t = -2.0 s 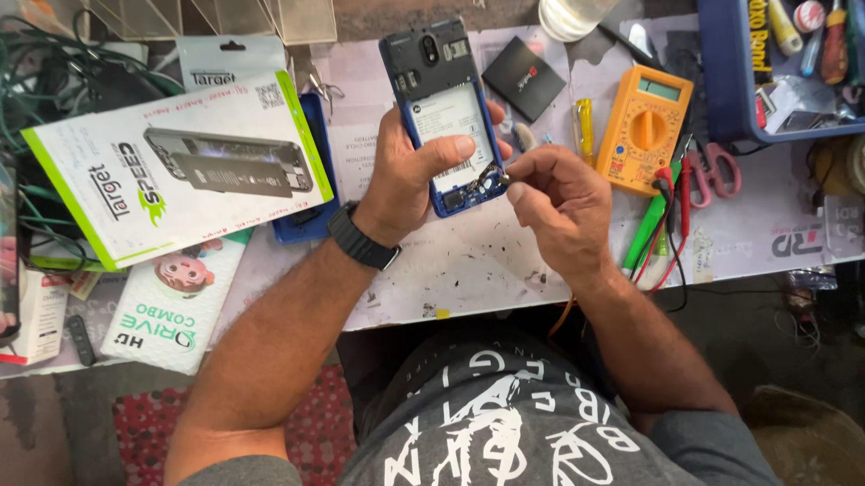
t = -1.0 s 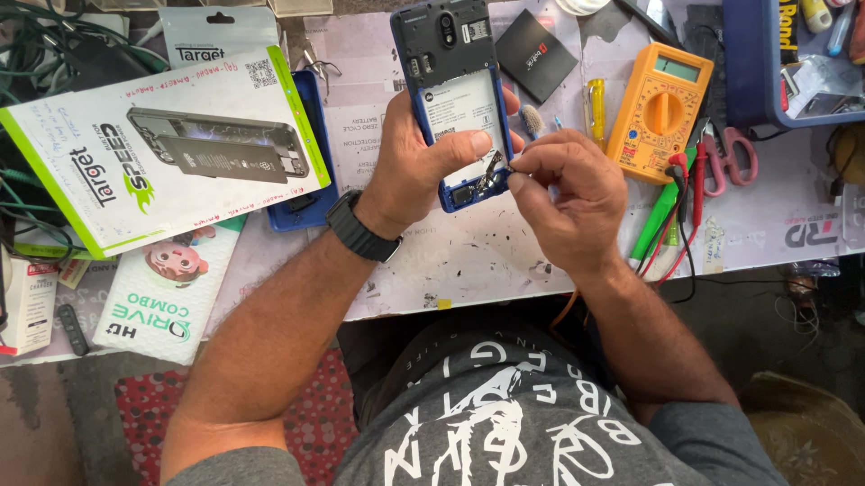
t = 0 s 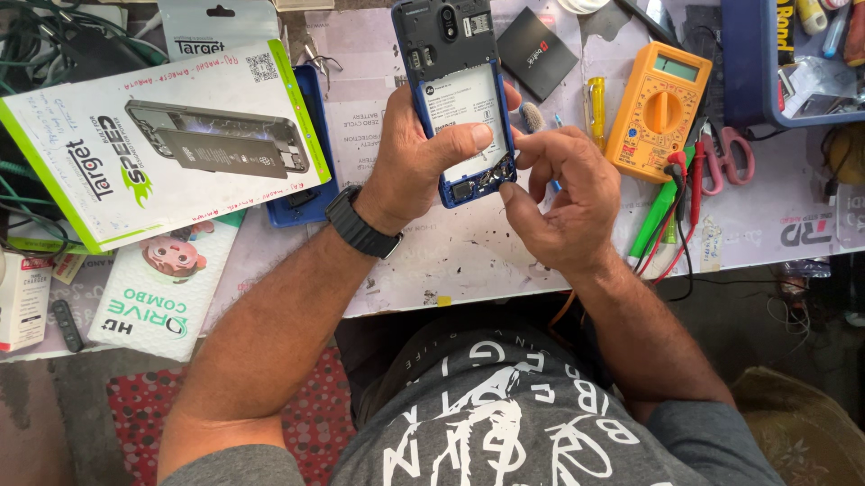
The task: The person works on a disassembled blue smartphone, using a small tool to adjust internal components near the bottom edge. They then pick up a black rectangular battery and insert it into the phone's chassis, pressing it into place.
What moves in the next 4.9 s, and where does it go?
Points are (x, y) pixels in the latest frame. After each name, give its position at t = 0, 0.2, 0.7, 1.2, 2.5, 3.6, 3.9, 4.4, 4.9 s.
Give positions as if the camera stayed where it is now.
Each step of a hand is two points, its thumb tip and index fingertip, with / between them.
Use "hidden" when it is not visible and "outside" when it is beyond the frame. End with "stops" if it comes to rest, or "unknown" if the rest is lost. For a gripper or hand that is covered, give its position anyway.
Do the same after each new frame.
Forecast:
blue smartphone with back removed: (456, 99) (457, 100) (457, 101) (460, 100) (474, 104) (458, 99) (435, 82) (430, 44) (438, 69)
black rectangular phone battery: (535, 53) (535, 53) (535, 53) (535, 53) (535, 53) (535, 53) (535, 53) (530, 38) (587, 57)
left hand: (485, 136)/(503, 92) (487, 140)/(505, 93) (486, 141)/(503, 93) (488, 149)/(504, 95) (499, 153)/(515, 106) (489, 131)/(504, 95) (448, 90)/(485, 77) (400, 17)/(473, 21) (396, 41)/(480, 46)
right hand: (508, 185)/(522, 139) (503, 185)/(514, 141) (515, 179)/(511, 161) (514, 176)/(510, 159) (512, 174)/(513, 156) (517, 172)/(519, 157) (536, 145)/(553, 122) (531, 82)/(566, 15) (589, 71)/(593, 47)

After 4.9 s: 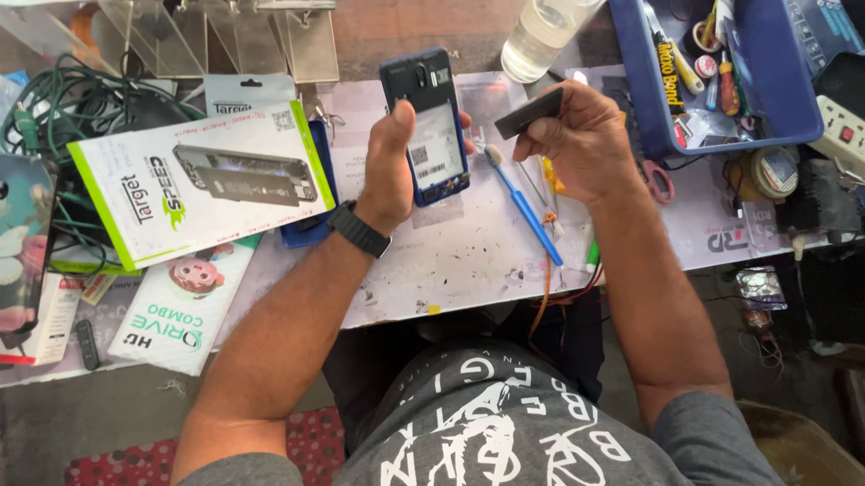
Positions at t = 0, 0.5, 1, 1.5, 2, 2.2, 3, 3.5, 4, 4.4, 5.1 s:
blue smartphone with back removed: (427, 127) (438, 128) (440, 135) (441, 132) (437, 126) (434, 125) (441, 127) (444, 129) stops
black rectangular phone battery: (530, 111) (529, 86) (511, 119) (525, 128) (482, 134) (457, 146) (455, 144) (455, 144) (459, 145) stops
left hand: (398, 107)/(455, 113) (414, 112)/(466, 120) (418, 116)/(470, 131) (419, 112)/(470, 123) (408, 100)/(462, 110) (405, 99)/(462, 116) (428, 107)/(470, 124) (448, 119)/(472, 120) (451, 121)/(474, 124) (455, 124)/(472, 121) (458, 126)/(475, 121)
right hand: (535, 126)/(536, 110) (536, 112)/(527, 68) (529, 119)/(538, 92) (551, 133)/(551, 96) (514, 144)/(514, 124) (491, 156)/(481, 128) (470, 188)/(475, 148) (481, 181)/(483, 142) (491, 181)/(490, 145) (492, 187)/(492, 151) (493, 184)/(495, 157)

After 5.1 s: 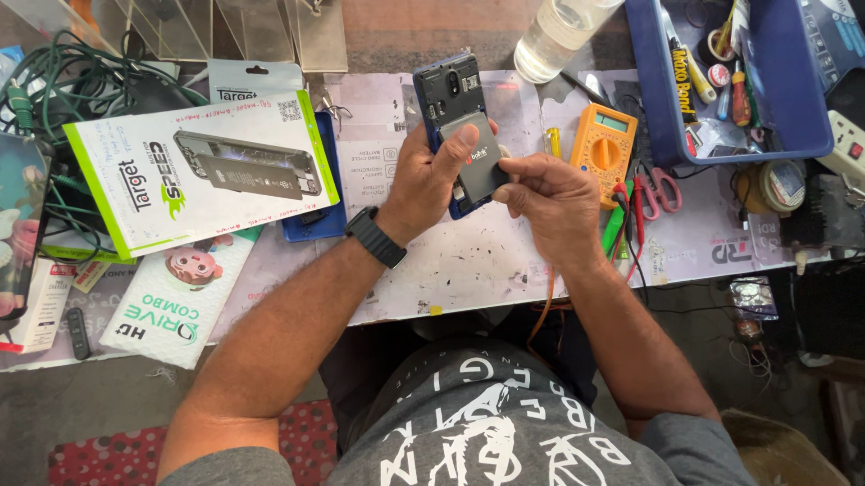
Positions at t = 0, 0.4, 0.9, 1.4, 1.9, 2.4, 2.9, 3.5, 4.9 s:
blue smartphone with back removed: (458, 132) (460, 132) (440, 115) (511, 138) (503, 181) (498, 178) (500, 176) (501, 171) (501, 181)
black rectangular phone battery: (477, 155) (478, 154) (457, 138) (526, 141) (516, 172) (512, 177) (514, 179) (493, 205) (516, 198)
left hand: (469, 131)/(485, 126) (472, 135)/(487, 131) (425, 105)/(452, 108) (397, 112)/(492, 119) (490, 183)/(523, 166) (473, 141)/(513, 173) (480, 145)/(514, 181) (476, 141)/(515, 172) (491, 150)/(517, 185)
right hand: (500, 191)/(503, 164) (501, 191)/(506, 167) (484, 187)/(499, 145) (557, 164)/(568, 102) (536, 184)/(576, 116) (522, 191)/(551, 163) (533, 181)/(547, 156) (515, 222)/(533, 224) (518, 208)/(537, 202)

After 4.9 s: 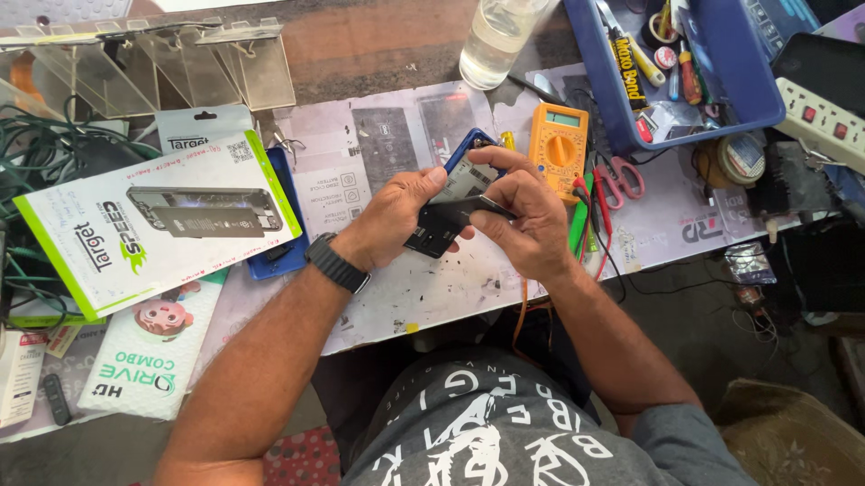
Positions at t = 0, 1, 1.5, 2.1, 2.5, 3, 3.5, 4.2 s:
black rectangular phone battery: (469, 209) (468, 190) (465, 189) (460, 188) (479, 178) (478, 182) (463, 193) (460, 196)
left hand: (438, 165)/(472, 195) (421, 157)/(461, 183) (420, 158)/(463, 182) (414, 158)/(463, 179) (412, 156)/(461, 175) (414, 159)/(464, 182) stops
right hand: (473, 219)/(490, 210) (486, 187)/(498, 168) (481, 183)/(490, 163) (473, 176)/(480, 159) (501, 164)/(502, 150) (501, 167)/(502, 154) (482, 186)/(493, 172) (482, 193)/(494, 178)

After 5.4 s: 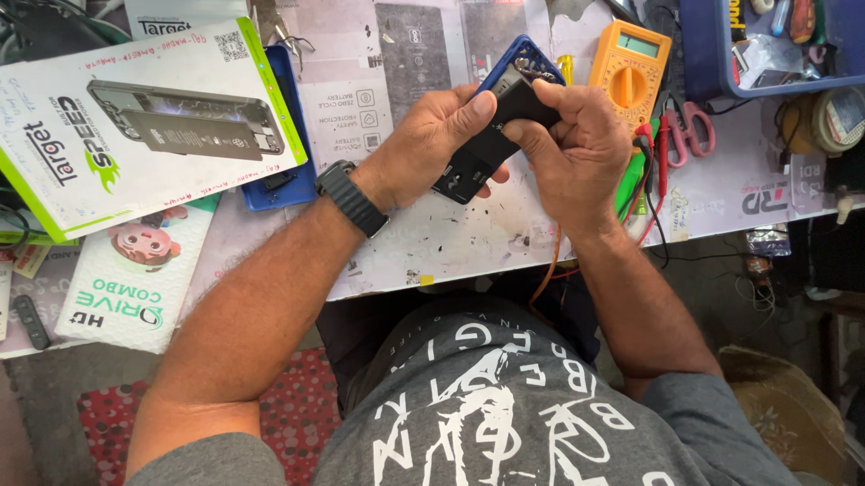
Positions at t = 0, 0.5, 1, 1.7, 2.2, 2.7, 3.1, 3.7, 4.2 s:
blue smartphone with back removed: (496, 120) (496, 118) (503, 137) (493, 119) (483, 121) (493, 128) (491, 133) (490, 143) (490, 142)
black rectangular phone battery: (508, 119) (507, 115) (518, 127) (499, 117) (493, 119) (501, 126) (499, 130) (500, 140) (500, 140)
left hand: (481, 97)/(515, 111) (501, 138)/(511, 119) (502, 145)/(518, 106) (504, 174)/(537, 66) (490, 171)/(535, 80) (490, 171)/(534, 89) (491, 173)/(532, 94) (493, 186)/(536, 106) (494, 187)/(536, 107)
right hand: (512, 123)/(537, 92) (503, 126)/(536, 92) (581, 81)/(558, 55) (557, 96)/(558, 50) (550, 101)/(558, 59) (547, 66)/(523, 50) (519, 76)/(512, 62) (517, 90)/(510, 80) (517, 90)/(509, 82)

